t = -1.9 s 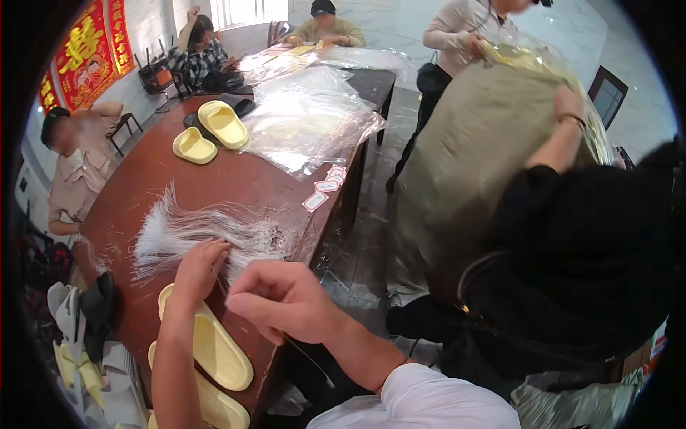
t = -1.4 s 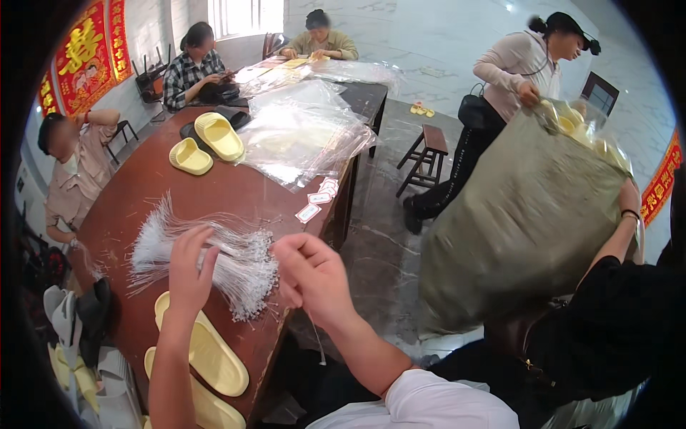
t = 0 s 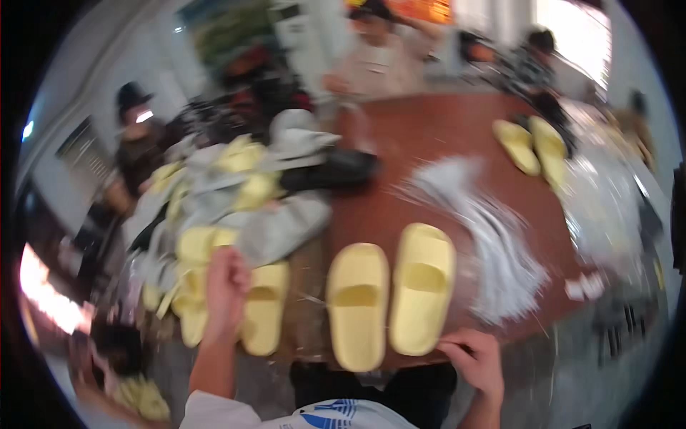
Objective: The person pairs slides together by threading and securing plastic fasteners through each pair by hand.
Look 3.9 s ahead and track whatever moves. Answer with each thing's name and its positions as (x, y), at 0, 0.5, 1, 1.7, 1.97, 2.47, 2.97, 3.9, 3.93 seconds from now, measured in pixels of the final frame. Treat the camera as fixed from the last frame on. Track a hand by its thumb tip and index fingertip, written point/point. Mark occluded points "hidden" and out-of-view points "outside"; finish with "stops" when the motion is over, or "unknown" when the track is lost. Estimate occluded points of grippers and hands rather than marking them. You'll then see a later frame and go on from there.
yellow slide: (358, 307) (358, 307) (358, 307) (359, 298) (346, 291) (357, 294) (357, 294) (347, 291) (350, 291)
yellow slide: (422, 290) (422, 290) (422, 290) (422, 290) (422, 290) (409, 280) (407, 273) (413, 276) (413, 276)
thin white plastic fastener: hidden (443, 328) (452, 329) (468, 329) (474, 330) hidden hidden hidden hidden
left hand: (221, 250)/(232, 256) (203, 329)/(215, 329) (356, 354)/(373, 358) (375, 349)/(368, 328) (358, 345)/(358, 322) (343, 275)/(350, 259) (381, 222)/(386, 221) (350, 235)/(342, 245) (351, 237)/(343, 246)
right hand: (442, 346)/(442, 340) (446, 333)/(446, 328) (379, 372)/(378, 359) (484, 365)/(471, 353) (466, 340)/(466, 346) (409, 288)/(413, 295) (401, 281)/(400, 284) (356, 276)/(360, 281) (357, 276)/(361, 282)

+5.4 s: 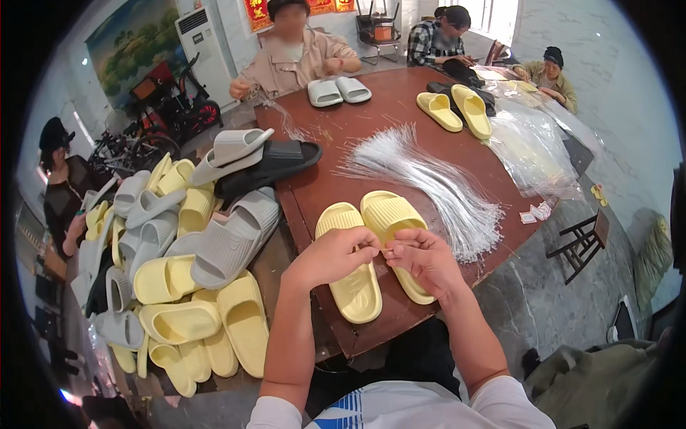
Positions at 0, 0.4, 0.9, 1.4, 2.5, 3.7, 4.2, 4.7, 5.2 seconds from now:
yellow slide: (350, 270) (350, 270) (350, 270) (350, 270) (347, 261) (426, 106) (436, 111) stops
yellow slide: (399, 238) (399, 238) (399, 238) (399, 238) (404, 237) (455, 101) (455, 95) stops
light gray slide: (233, 147) (233, 147) (233, 147) (233, 147) (233, 147) (233, 147) (233, 147) (232, 145) (220, 113)
light gray slide: (226, 166) (226, 166) (226, 166) (226, 166) (226, 166) (226, 166) (226, 166) (224, 163) (229, 133)
left hand: (373, 253)/(373, 250) (376, 255)/(374, 252) (387, 256)/(384, 255) (367, 250)/(363, 252) (347, 234)/(340, 222) (306, 234)/(290, 214) (351, 247)/(337, 243) (276, 160)/(260, 135) (216, 140)/(210, 124)
right hand: (400, 247)/(396, 233) (403, 249)/(406, 235) (404, 247)/(409, 238) (383, 251)/(388, 239) (386, 261)/(388, 255) (389, 128)/(393, 119) (334, 241)/(329, 230) (324, 238)/(318, 227) (320, 239)/(316, 228)

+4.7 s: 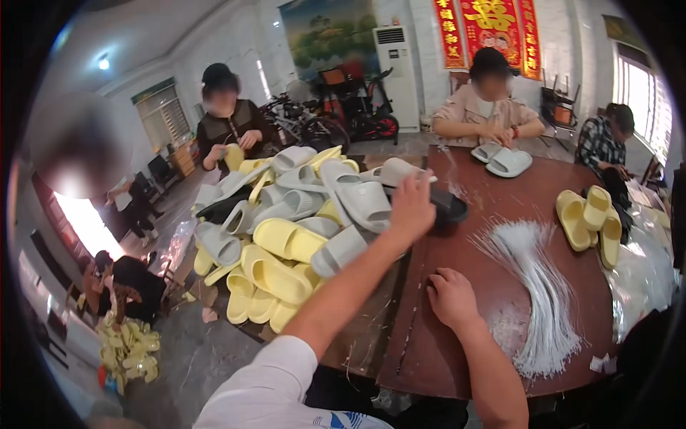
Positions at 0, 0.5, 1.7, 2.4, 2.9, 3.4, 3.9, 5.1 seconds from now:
light gray slide: (399, 172) (398, 142) (371, 320) (424, 318) (425, 316) (435, 316) (432, 321) (428, 319)
light gray slide: (386, 183) (398, 162) (493, 269) (472, 321) (465, 322) stops
thin white plastic fastener: hidden hidden hidden hidden hidden hidden (507, 378) (557, 395)
left hand: (429, 203)/(425, 176) (387, 163)/(387, 147) (350, 255)/(355, 251) (418, 285)/(417, 269) (389, 284)/(403, 282) (390, 281)/(406, 281) (396, 295)/(406, 284) (406, 304)/(408, 290)
right hand: (431, 288)/(432, 276) (428, 286)/(430, 276) (503, 261)/(510, 241) (482, 319)/(495, 293) (536, 292)/(545, 292) (571, 277)/(570, 278) (505, 387)/(510, 385) (536, 395)/(534, 402)

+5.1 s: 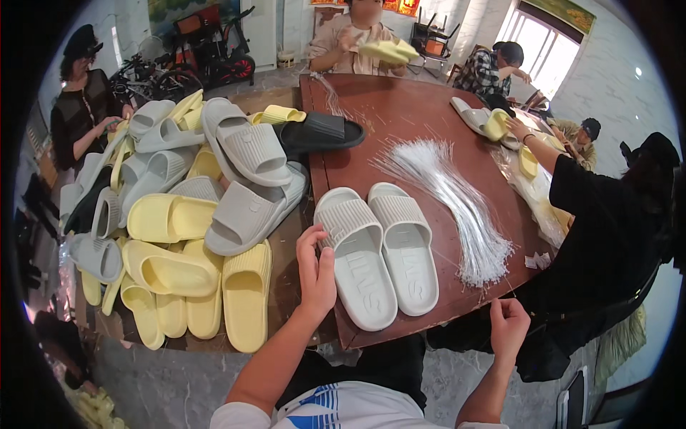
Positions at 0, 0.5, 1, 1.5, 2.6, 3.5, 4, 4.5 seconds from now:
light gray slide: (356, 258) (354, 260) (354, 260) (354, 260) (346, 272) (359, 262) stops
thin white plastic fastener: (511, 294) (467, 259) (411, 219) (354, 180) hidden (388, 219) (390, 203) (412, 196)
left hand: (327, 249)/(322, 234) (321, 243)/(316, 225) (361, 180)/(375, 176) (312, 170)/(308, 169) (336, 201)/(331, 196) (375, 231)/(374, 220) (375, 210)/(372, 209) (384, 203)/(383, 202)
right hand: (492, 299)/(491, 305) (395, 245)/(403, 250) (383, 245)/(390, 250) (383, 245)/(384, 244) (351, 250)/(349, 250) (396, 220)/(393, 227) (417, 185)/(404, 184) (426, 184)/(419, 186)

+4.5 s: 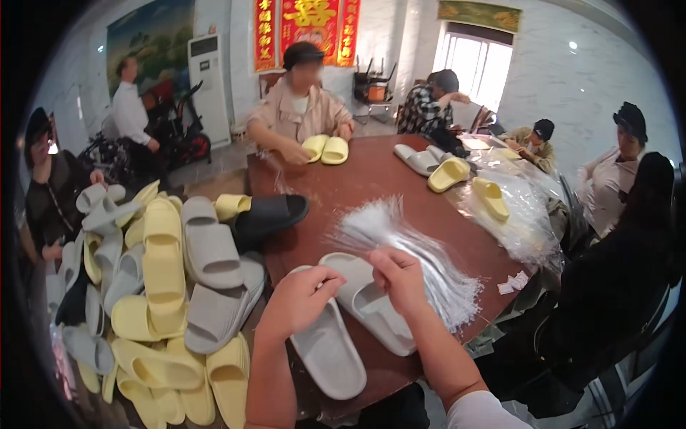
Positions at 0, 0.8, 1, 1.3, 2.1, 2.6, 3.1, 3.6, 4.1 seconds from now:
thin white plastic fastener: (359, 270) (343, 289) (343, 288) (343, 290) (337, 288) (338, 288) (340, 287) (342, 287) (334, 289)
left hand: (332, 285)/(333, 282) (336, 294)/(333, 291) (335, 291)/(333, 291) (336, 292)/(333, 292) (331, 291)/(327, 288) (348, 286)/(344, 284) (348, 283)/(342, 284) (337, 291)/(333, 288) (322, 295)/(319, 294)
right hand: (370, 256)/(364, 258) (348, 287)/(350, 283) (348, 287)/(351, 281) (350, 286)/(352, 284) (342, 292)/(344, 288) (361, 285)/(363, 282) (369, 268)/(374, 267) (346, 289)/(347, 287) (350, 285)/(351, 281)

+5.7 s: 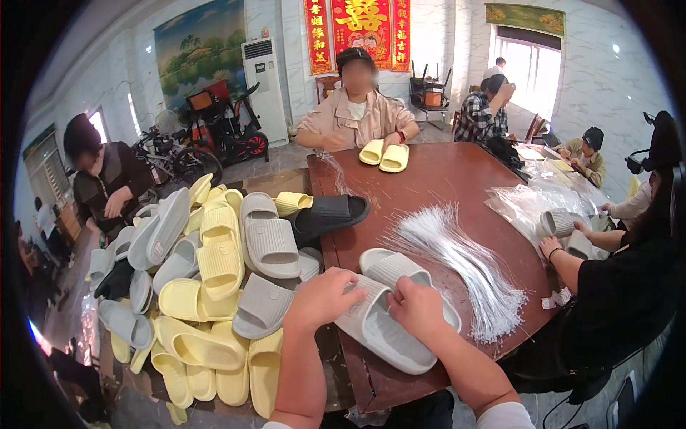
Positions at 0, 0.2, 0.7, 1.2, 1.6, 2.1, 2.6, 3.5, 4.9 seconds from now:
light gray slide: (381, 325) (378, 312) (366, 316) (361, 315) (361, 304) (362, 315) (443, 185) (443, 197) (443, 197)
light gray slide: (413, 285) (405, 274) (392, 276) (388, 274) (394, 264) (391, 277) (457, 181) (463, 199) (463, 199)
stacked pair of black slides: (329, 216) (329, 216) (329, 216) (329, 216) (329, 216) (329, 216) (329, 216) (343, 215) (392, 331)
thin white plastic fastener: (384, 297) (396, 305) (395, 309) (395, 313) (395, 308) (385, 312) hidden hidden hidden
left hand: (365, 294)/(351, 286) (359, 323)/(370, 308) outside (208, 401)/(276, 419) (174, 282)/(209, 328) (181, 281)/(210, 327) (178, 289)/(207, 328) (194, 301)/(230, 322) (411, 315)/(422, 250)
right hand: (383, 300)/(399, 301) (394, 290)/(407, 293) (390, 294)/(405, 297) (393, 295)/(406, 298) (392, 290)/(407, 299) (389, 295)/(397, 298) (448, 187)/(459, 181) (389, 227)/(388, 189) (463, 324)/(488, 280)

